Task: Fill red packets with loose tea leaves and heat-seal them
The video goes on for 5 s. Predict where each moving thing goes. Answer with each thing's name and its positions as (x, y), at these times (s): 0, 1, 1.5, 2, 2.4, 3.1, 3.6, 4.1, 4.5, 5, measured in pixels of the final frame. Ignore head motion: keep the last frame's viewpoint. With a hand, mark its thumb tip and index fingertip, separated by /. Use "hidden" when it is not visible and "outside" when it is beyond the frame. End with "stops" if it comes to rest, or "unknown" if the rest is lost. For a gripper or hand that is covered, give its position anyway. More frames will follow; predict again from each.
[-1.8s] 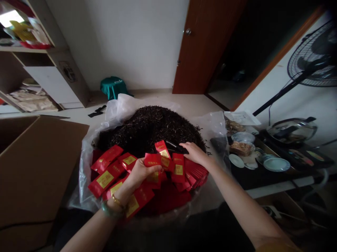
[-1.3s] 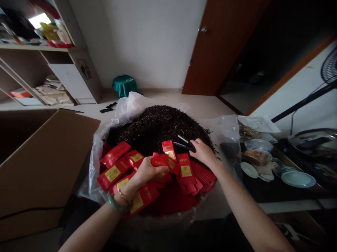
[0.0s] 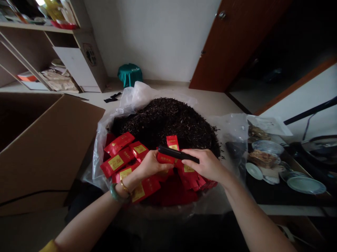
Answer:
black handheld heat sealer: (182, 155) (183, 157) (182, 155) (196, 143) (199, 147) stops
red packet with gold label: (165, 165) (167, 166) (166, 168) (162, 163) (170, 167) (160, 165) (159, 171) stops
red packet with gold label: (189, 170) (189, 170) (189, 170) (189, 170) (189, 170) (189, 165) (188, 154) (169, 167) (171, 151) (171, 148)
left hand: (175, 167)/(172, 162) (177, 170)/(173, 164) (175, 157)/(171, 158) (166, 148)/(162, 155) (170, 150)/(168, 160) (158, 149)/(159, 145) (163, 150)/(164, 142) (168, 157)/(171, 158) (162, 149)/(161, 140) (162, 147)/(162, 143)
right hand: (183, 159)/(177, 151) (183, 160)/(177, 153) (183, 160)/(177, 151) (196, 146)/(196, 140) (178, 150)/(176, 146) (190, 154)/(192, 146) (193, 147)/(189, 135) (177, 157)/(175, 156) (181, 149)/(185, 158) (180, 146)/(182, 151)

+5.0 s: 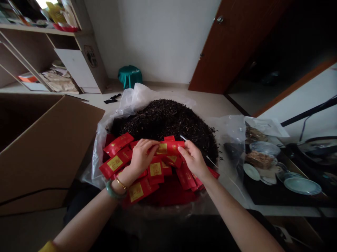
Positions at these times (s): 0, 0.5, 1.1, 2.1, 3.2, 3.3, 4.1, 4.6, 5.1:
red packet with gold label: (168, 148) (164, 154) (167, 156) (171, 155) (158, 146) (158, 146) (148, 141) stops
left hand: (160, 148)/(160, 143) (166, 157)/(164, 145) (163, 158)/(165, 147) (164, 159)/(167, 147) (160, 149)/(157, 140) (160, 149)/(156, 140) (157, 145)/(152, 135) stops
right hand: (178, 147)/(180, 152) (170, 154)/(164, 154) (170, 153)/(163, 153) (177, 145)/(160, 154) (199, 141)/(194, 133) (200, 139)/(194, 133) (162, 137)/(155, 133) (159, 136)/(149, 128) (157, 137)/(150, 131)

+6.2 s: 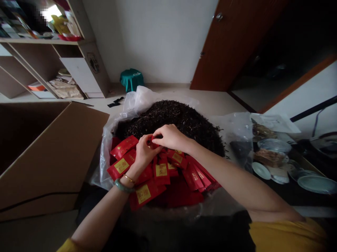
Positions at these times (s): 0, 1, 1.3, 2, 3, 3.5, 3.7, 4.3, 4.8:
red packet with gold label: (153, 143) (151, 143) (151, 142) (152, 141) (153, 145) (152, 150) (151, 152) (152, 150) (154, 136)
left hand: (159, 146)/(155, 137) (157, 142)/(149, 134) (157, 141)/(148, 133) (158, 141)/(149, 133) (155, 147)/(153, 136) (153, 142)/(155, 139) (148, 144)/(153, 140) (148, 143)/(153, 137) (160, 145)/(152, 128)

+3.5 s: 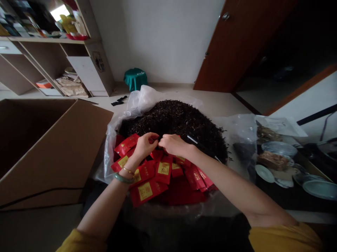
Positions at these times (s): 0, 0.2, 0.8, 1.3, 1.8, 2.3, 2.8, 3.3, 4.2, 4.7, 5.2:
red packet with gold label: (155, 148) (154, 150) (155, 149) (157, 135) (153, 138) (155, 140) (159, 138) (159, 142) (165, 145) (165, 144) (167, 147)
left hand: (156, 141)/(158, 137) (151, 142)/(156, 138) (151, 141)/(157, 135) (163, 144)/(155, 127) (158, 143)/(154, 133) (164, 144)/(156, 141) (167, 146)/(161, 139) (168, 148)/(161, 142) (174, 154)/(169, 145) (173, 154)/(169, 143) (173, 158)/(168, 146)
right hand: (165, 145)/(162, 148) (164, 146)/(161, 150) (163, 143)/(160, 144) (164, 137)/(165, 140) (156, 144)/(157, 142) (161, 140)/(157, 139) (166, 124)/(161, 116) (166, 126)/(164, 123) (159, 143)/(167, 145) (166, 135)/(172, 146) (177, 143)/(171, 148)

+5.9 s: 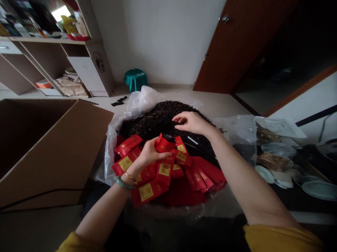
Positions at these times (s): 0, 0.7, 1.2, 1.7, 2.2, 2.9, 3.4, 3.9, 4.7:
red packet with gold label: (165, 146) (163, 144) (162, 144) (165, 152) (169, 154) (171, 162) (171, 163) (171, 155) (172, 159)
left hand: (173, 154)/(168, 143) (173, 150)/(165, 145) (172, 149)/(165, 143) (165, 140)/(164, 144) (168, 144)/(165, 147) (175, 150)/(170, 151) (175, 152)/(168, 153) (182, 161)/(175, 161) (181, 166)/(173, 164)
right hand: (175, 127)/(171, 124) (167, 142)/(169, 140) (166, 142)/(166, 139) (168, 140)/(167, 134) (176, 145)/(176, 144) (173, 150)/(174, 151) (176, 150)/(176, 150) (177, 154)/(175, 151) (178, 163)/(179, 161)

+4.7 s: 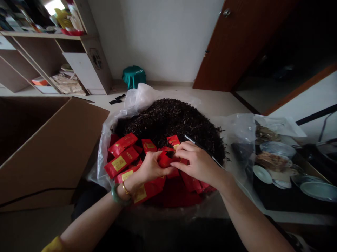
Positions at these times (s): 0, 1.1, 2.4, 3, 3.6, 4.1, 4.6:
black handheld heat sealer: (202, 148) (202, 148) (202, 148) (202, 148) (202, 148) (194, 145) (197, 140)
red packet with gold label: (165, 160) (165, 158) (168, 166) (169, 169) (168, 172) (165, 163) (165, 162)
left hand: (175, 167)/(167, 164) (175, 165)/(165, 164) (176, 161)/(171, 163) (183, 178)/(175, 176) (182, 171)/(175, 170) (178, 161)/(174, 164) (177, 160)/(174, 164)
right hand: (172, 163)/(172, 162) (167, 160)/(169, 156) (167, 157)/(169, 155) (162, 162)/(165, 157) (166, 150)/(168, 153) (196, 151)/(193, 142) (198, 142)/(194, 136)

